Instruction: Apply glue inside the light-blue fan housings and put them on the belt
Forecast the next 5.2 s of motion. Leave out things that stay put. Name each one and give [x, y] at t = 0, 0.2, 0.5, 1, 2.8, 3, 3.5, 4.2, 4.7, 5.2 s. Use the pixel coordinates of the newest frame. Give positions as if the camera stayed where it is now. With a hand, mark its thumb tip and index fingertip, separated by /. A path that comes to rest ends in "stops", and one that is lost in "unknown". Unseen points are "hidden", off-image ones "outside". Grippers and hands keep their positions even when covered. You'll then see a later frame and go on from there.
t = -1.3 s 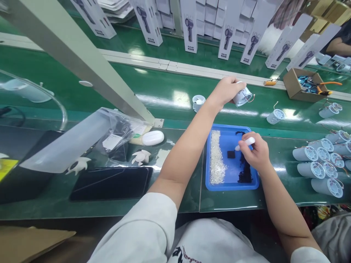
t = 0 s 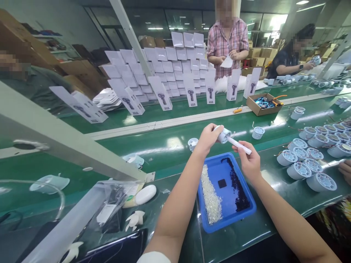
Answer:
white pen-shaped applicator: [239, 145] [227, 151] [227, 153] [233, 149] [220, 165] [219, 165] [225, 162] [234, 159] [225, 171] [239, 146]
light-blue fan housing: [223, 135] [223, 135] [229, 138] [235, 133] [240, 138] stops
light-blue fan housing: [193, 144] [193, 144] [193, 144] [193, 144] [206, 121] [204, 119] [201, 119] [200, 119] [205, 119] [220, 128]
left hand: [222, 126]/[218, 131] [219, 125]/[214, 133] [220, 125]/[215, 134] [233, 127]/[223, 131] [201, 119]/[200, 122] [198, 116]/[195, 121] [193, 114]/[190, 120] [191, 111]/[190, 118] [196, 109]/[195, 117] [219, 121]/[213, 126]
right hand: [238, 147]/[237, 143] [226, 155]/[224, 157] [225, 156]/[225, 163] [231, 150]/[228, 158] [216, 162]/[218, 163] [215, 163]/[217, 164] [221, 160]/[226, 164] [228, 155]/[235, 162] [219, 166]/[226, 171] [238, 148]/[241, 145]

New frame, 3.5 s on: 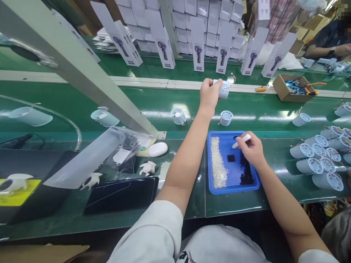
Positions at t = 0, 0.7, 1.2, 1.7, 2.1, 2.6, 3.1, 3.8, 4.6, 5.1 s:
white pen-shaped applicator: [241, 141] [251, 140] [240, 149] [264, 128] [263, 128] [248, 130] [247, 132] [255, 129] [242, 131] [246, 136]
light-blue fan housing: [222, 89] [222, 89] [228, 91] [249, 104] [252, 109] [255, 111] [268, 113] [264, 108] [218, 103] [237, 120]
light-blue fan housing: [178, 116] [178, 116] [178, 116] [178, 116] [178, 116] [178, 116] [178, 116] [178, 116] [178, 116] [207, 110]
left hand: [220, 79]/[215, 85] [219, 75]/[215, 83] [226, 73]/[221, 83] [249, 95]/[241, 99] [254, 101]/[243, 104] [248, 94]/[237, 108] [252, 93]/[240, 108] [262, 100]/[251, 107] [218, 113]/[212, 101] [230, 125]/[230, 117]
right hand: [238, 137]/[241, 143] [246, 135]/[251, 143] [236, 143]/[241, 150] [264, 130]/[266, 128] [265, 129]/[264, 127] [247, 132]/[239, 135] [247, 135]/[238, 133] [257, 132]/[245, 130] [243, 133]/[242, 129] [242, 134]/[246, 135]

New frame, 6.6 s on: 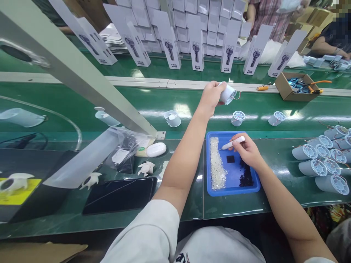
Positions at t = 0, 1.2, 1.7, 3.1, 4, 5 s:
white pen-shaped applicator: [233, 143] [251, 140] [259, 130] [255, 132] [255, 129] [238, 140]
light-blue fan housing: [227, 94] [229, 92] [237, 104] [258, 113] [256, 107] [250, 118]
light-blue fan housing: [172, 118] [172, 118] [172, 118] [172, 118] [172, 118] [210, 114]
left hand: [225, 83]/[222, 88] [230, 73]/[225, 86] [240, 93]/[234, 99] [248, 97]/[244, 109] [261, 98]/[251, 101] [216, 116]/[217, 111]
right hand: [231, 142]/[232, 142] [245, 134]/[250, 141] [260, 130]/[260, 129] [255, 133]/[244, 136] [252, 130]/[247, 132] [233, 139]/[238, 139]

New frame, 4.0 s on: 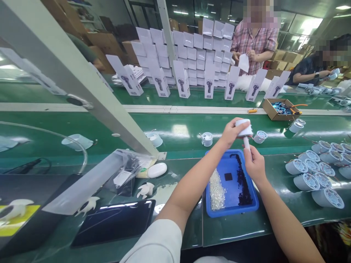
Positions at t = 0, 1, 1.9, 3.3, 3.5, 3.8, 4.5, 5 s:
white pen-shaped applicator: [247, 145] [233, 157] [245, 156] [243, 157] [237, 158] [240, 159] [249, 146] [249, 146]
light-blue fan housing: [244, 128] [240, 137] stops
light-blue fan housing: [207, 139] [207, 134] [210, 114] [210, 113] [211, 113] [214, 114] [232, 127] [236, 129]
left hand: [248, 120]/[240, 122] [213, 135]/[213, 131] [212, 104]/[211, 108] [208, 102]/[213, 105] [209, 102]/[214, 105] [210, 104]/[214, 106] [233, 121]/[231, 123] [237, 123]/[232, 125]
right hand: [244, 147]/[241, 149] [228, 156]/[233, 155] [240, 152]/[244, 158] [237, 153]/[241, 159] [233, 155]/[237, 160] [236, 155]/[239, 161] [248, 148]/[250, 145] [249, 147]/[248, 144]

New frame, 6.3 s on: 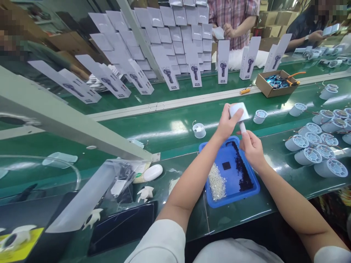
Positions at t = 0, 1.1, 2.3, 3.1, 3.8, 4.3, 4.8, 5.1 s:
white pen-shaped applicator: [243, 129] [225, 151] [226, 152] [242, 144] [240, 145] [239, 146] [240, 141] [246, 129]
light-blue fan housing: [239, 113] [255, 118] stops
light-blue fan housing: [199, 131] [203, 122] [196, 101] [199, 102] [201, 104] [203, 104] [216, 112] [227, 115]
left hand: [239, 105]/[234, 111] [207, 122]/[206, 115] [191, 89]/[192, 93] [196, 90]/[195, 95] [199, 89]/[198, 98] [202, 90]/[196, 98] [217, 100]/[215, 106] [226, 105]/[225, 111]
right hand: [243, 131]/[235, 137] [219, 151]/[223, 151] [221, 152]/[225, 154] [233, 141]/[240, 147] [231, 140]/[240, 147] [229, 142]/[238, 149] [237, 139]/[239, 139] [245, 130]/[247, 128]

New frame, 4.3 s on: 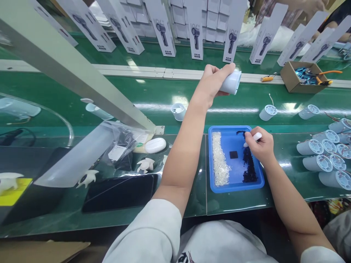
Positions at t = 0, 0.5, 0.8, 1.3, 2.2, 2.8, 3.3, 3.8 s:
white pen-shaped applicator: [253, 140] [258, 135] [269, 123] [269, 123] [259, 128] [266, 121] [252, 126] [240, 141]
light-blue fan housing: [231, 81] [240, 97] [249, 103] [251, 102] [263, 106] [268, 99] [197, 96] [227, 114]
left hand: [231, 64]/[221, 73] [242, 82]/[239, 89] [252, 90]/[249, 97] [253, 91]/[249, 96] [265, 85]/[250, 102] [280, 98]/[264, 99] [204, 105]/[199, 93] [226, 124]/[226, 110]
right hand: [244, 133]/[251, 142] [257, 131]/[258, 133] [269, 124]/[270, 122] [268, 124]/[269, 123] [257, 132]/[248, 128] [263, 126]/[254, 123] [250, 128]/[249, 126] [234, 139]/[237, 141]

